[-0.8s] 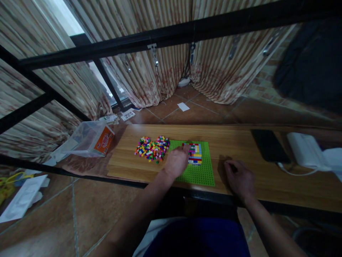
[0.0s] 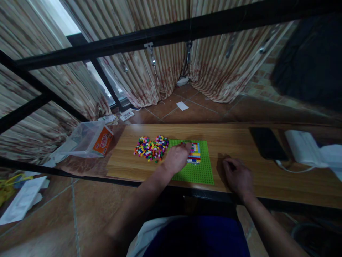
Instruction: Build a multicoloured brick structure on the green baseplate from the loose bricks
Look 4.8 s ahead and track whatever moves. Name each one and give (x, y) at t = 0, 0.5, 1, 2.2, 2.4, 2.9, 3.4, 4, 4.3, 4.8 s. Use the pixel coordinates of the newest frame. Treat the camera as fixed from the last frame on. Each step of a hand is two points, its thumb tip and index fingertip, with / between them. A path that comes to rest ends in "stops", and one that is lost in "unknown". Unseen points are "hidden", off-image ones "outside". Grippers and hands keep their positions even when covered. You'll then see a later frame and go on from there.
small dark toy brick: hidden hidden hidden hidden hidden hidden (166, 162) (184, 153) (187, 152) (187, 152)
left hand: (185, 153)/(189, 150) (187, 152)/(190, 148) (184, 152)/(187, 148) (186, 164)/(190, 153) (169, 167)/(170, 158) (157, 164)/(159, 163) (168, 164)/(170, 164) (184, 156)/(187, 156) (187, 153)/(190, 153) (188, 154)/(188, 153)

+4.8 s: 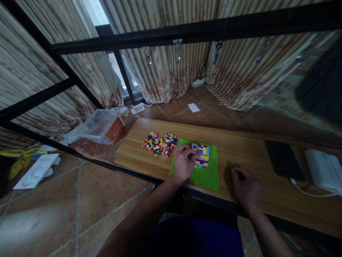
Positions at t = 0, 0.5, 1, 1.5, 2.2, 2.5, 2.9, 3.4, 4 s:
small toy brick: hidden hidden hidden hidden hidden hidden (181, 152) (196, 151) (195, 151)
left hand: (196, 155)/(197, 154) (196, 156)/(196, 155) (181, 158)/(184, 155) (165, 156)/(169, 156) (167, 156)/(171, 155) (167, 154)/(170, 153) (180, 155)/(183, 154) (194, 154)/(197, 153) (194, 153)/(197, 153)

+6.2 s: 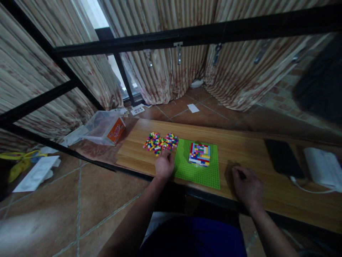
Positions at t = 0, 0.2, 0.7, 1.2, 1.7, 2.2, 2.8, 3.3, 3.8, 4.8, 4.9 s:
small toy brick: hidden (178, 156) (194, 152) (196, 151) (195, 151) hidden hidden hidden hidden hidden hidden
left hand: (170, 156)/(172, 155) (178, 158)/(180, 156) (193, 153)/(197, 153) (196, 153)/(199, 153) (194, 153)/(196, 152) (193, 152)/(192, 148) (193, 152)/(193, 148) (174, 146)/(176, 141) (170, 146)/(175, 143) (180, 151)/(182, 150) (184, 153)/(187, 153)

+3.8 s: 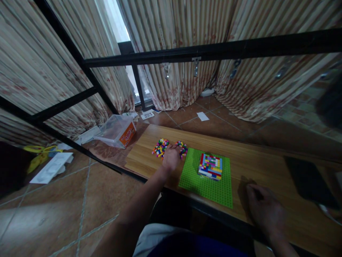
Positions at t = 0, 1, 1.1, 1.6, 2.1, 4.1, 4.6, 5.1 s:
small light blue toy brick: hidden (192, 162) (195, 166) (201, 165) (207, 164) hidden hidden hidden
left hand: (179, 154)/(184, 152) (190, 160)/(193, 160) (195, 163)/(197, 163) (200, 166)/(204, 165) (205, 166)/(209, 166) (167, 164)/(170, 163) stops

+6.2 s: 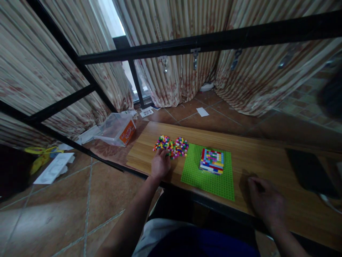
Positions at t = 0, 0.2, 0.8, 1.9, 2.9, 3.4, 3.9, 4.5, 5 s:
small red toy brick: hidden hidden hidden hidden (194, 157) (202, 157) (203, 155) stops
left hand: (168, 157)/(170, 152) (168, 158)/(170, 153) (167, 152)/(168, 152) (168, 151)/(170, 150) (194, 159)/(197, 160) (200, 160)/(204, 160) (201, 161)/(205, 161) (201, 159)/(200, 152) (205, 156)/(202, 153)

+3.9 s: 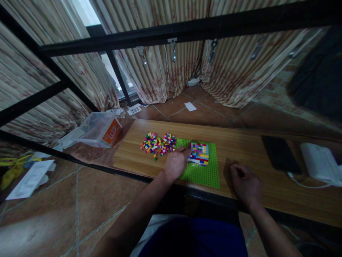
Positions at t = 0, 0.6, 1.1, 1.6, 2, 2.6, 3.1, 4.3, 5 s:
pile of loose multicoloured bricks: (159, 143) (159, 143) (159, 143) (159, 143) (159, 143) (155, 146) (152, 147) (157, 145) (157, 145)
left hand: (188, 155)/(192, 154) (188, 153)/(187, 146) (191, 150)/(188, 147) (183, 150)/(182, 146) (133, 150)/(130, 145) (134, 145)/(132, 140) stops
right hand: (233, 167)/(232, 168) (232, 167)/(232, 168) (233, 167)/(232, 168) (231, 168)/(232, 168) (226, 161)/(228, 161) (160, 138)/(164, 133) (154, 142)/(155, 138) (146, 148)/(145, 150) (229, 166)/(224, 167)

